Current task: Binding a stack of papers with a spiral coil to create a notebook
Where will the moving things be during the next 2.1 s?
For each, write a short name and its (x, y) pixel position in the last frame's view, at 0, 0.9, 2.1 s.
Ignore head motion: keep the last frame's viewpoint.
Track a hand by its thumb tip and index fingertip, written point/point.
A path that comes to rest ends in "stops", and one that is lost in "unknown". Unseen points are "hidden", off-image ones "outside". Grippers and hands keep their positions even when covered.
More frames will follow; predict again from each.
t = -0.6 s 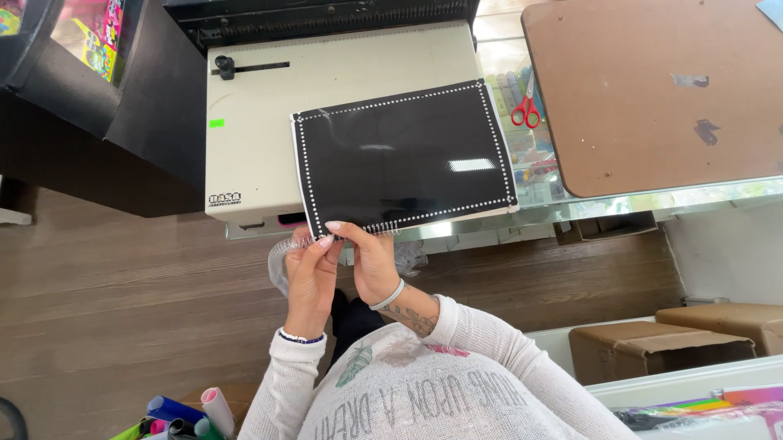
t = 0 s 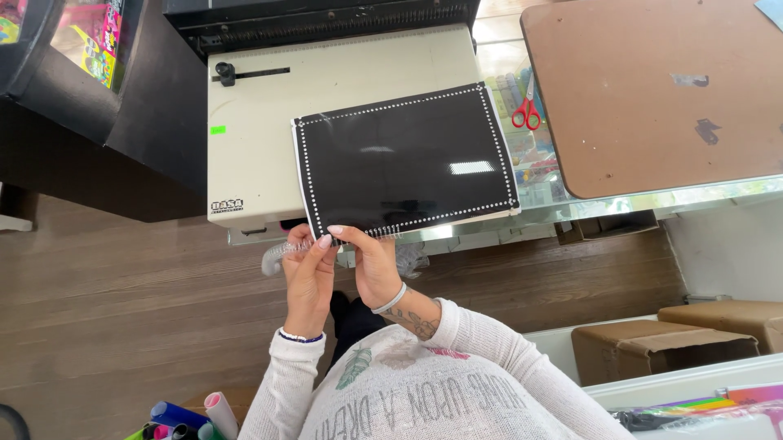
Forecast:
clear plastic spiral coil: (294, 247) (305, 247) (310, 245)
left hand: (325, 235)/(311, 230) (311, 232)/(318, 234) (329, 237)/(331, 233)

